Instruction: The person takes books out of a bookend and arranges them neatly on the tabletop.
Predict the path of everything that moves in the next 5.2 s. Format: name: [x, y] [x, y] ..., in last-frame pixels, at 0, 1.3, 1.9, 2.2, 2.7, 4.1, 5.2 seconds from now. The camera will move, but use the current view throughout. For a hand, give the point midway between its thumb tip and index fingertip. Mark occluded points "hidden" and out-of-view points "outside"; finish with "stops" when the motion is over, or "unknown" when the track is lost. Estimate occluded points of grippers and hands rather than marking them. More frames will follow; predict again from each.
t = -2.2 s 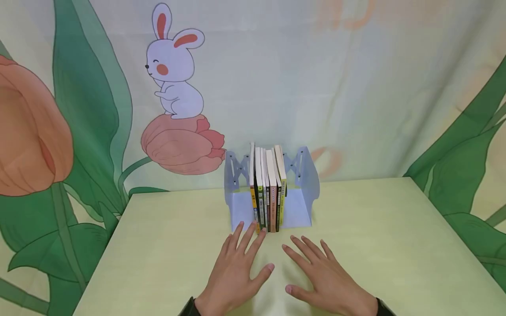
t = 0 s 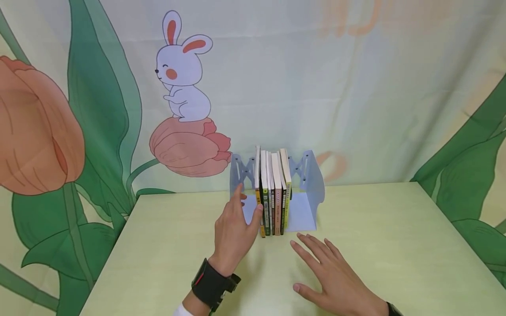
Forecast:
large blue geography book with Big Ben cover: [258, 189] [258, 189] [257, 187] [258, 187] [258, 187] [257, 179] [254, 173]
right hand: [283, 252] [282, 250] [282, 249] [281, 245] [280, 240] [283, 235] [284, 233]

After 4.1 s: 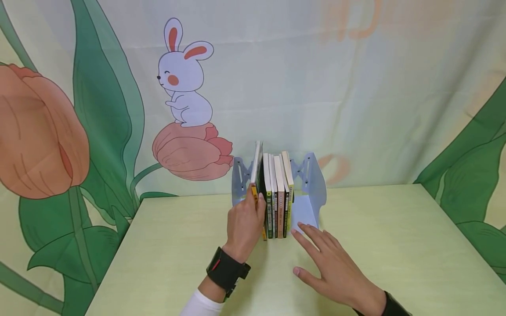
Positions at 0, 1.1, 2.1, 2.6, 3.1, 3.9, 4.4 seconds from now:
large blue geography book with Big Ben cover: [258, 183] [254, 177] [251, 164] [248, 165] [252, 171] [260, 196] [263, 211]
left hand: [252, 187] [250, 190] [246, 186] [240, 185] [240, 192] [243, 216] [243, 235]

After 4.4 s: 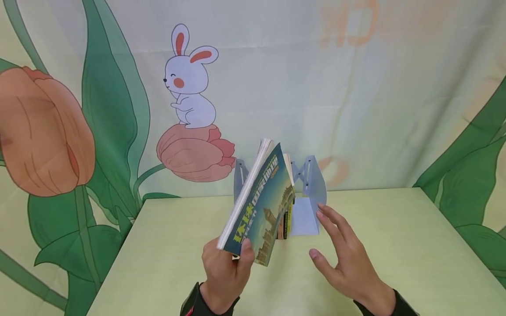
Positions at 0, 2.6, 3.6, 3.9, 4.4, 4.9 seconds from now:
large blue geography book with Big Ben cover: [261, 202] [282, 269] [287, 263] stops
left hand: [242, 223] [250, 258] [247, 238] [244, 232] stops
right hand: [303, 223] [301, 230] [306, 242] [307, 240] [310, 242] [306, 231]

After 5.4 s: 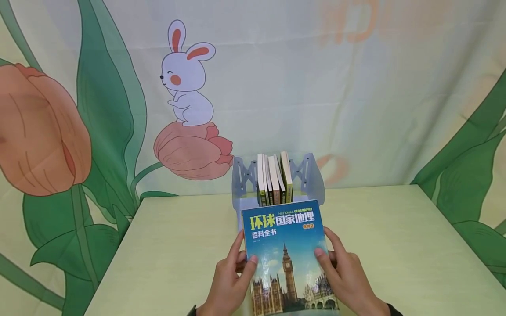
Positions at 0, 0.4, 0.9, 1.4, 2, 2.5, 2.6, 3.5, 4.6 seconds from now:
large blue geography book with Big Ben cover: [288, 263] [287, 269] [287, 276] [287, 280] [288, 286] [288, 288] stops
left hand: [245, 233] [246, 233] [248, 237] [248, 242] [250, 249] [249, 252] [249, 252] [249, 255] [249, 256]
right hand: [304, 229] [304, 233] [302, 240] [302, 244] [300, 250] [298, 252] [298, 253] [298, 256] [297, 257]

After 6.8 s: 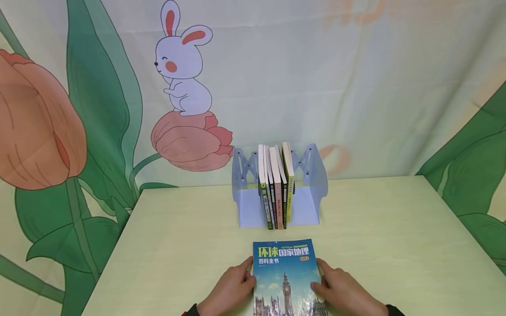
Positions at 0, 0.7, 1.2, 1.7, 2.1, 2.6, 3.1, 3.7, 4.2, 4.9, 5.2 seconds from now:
left hand: [249, 255] [252, 252] [256, 255] [256, 253] [262, 250] [259, 233] [256, 216] [250, 199] [252, 195] [257, 192] [258, 190]
right hand: [299, 259] [299, 259] [295, 258] [291, 257] [289, 254] [289, 251] stops

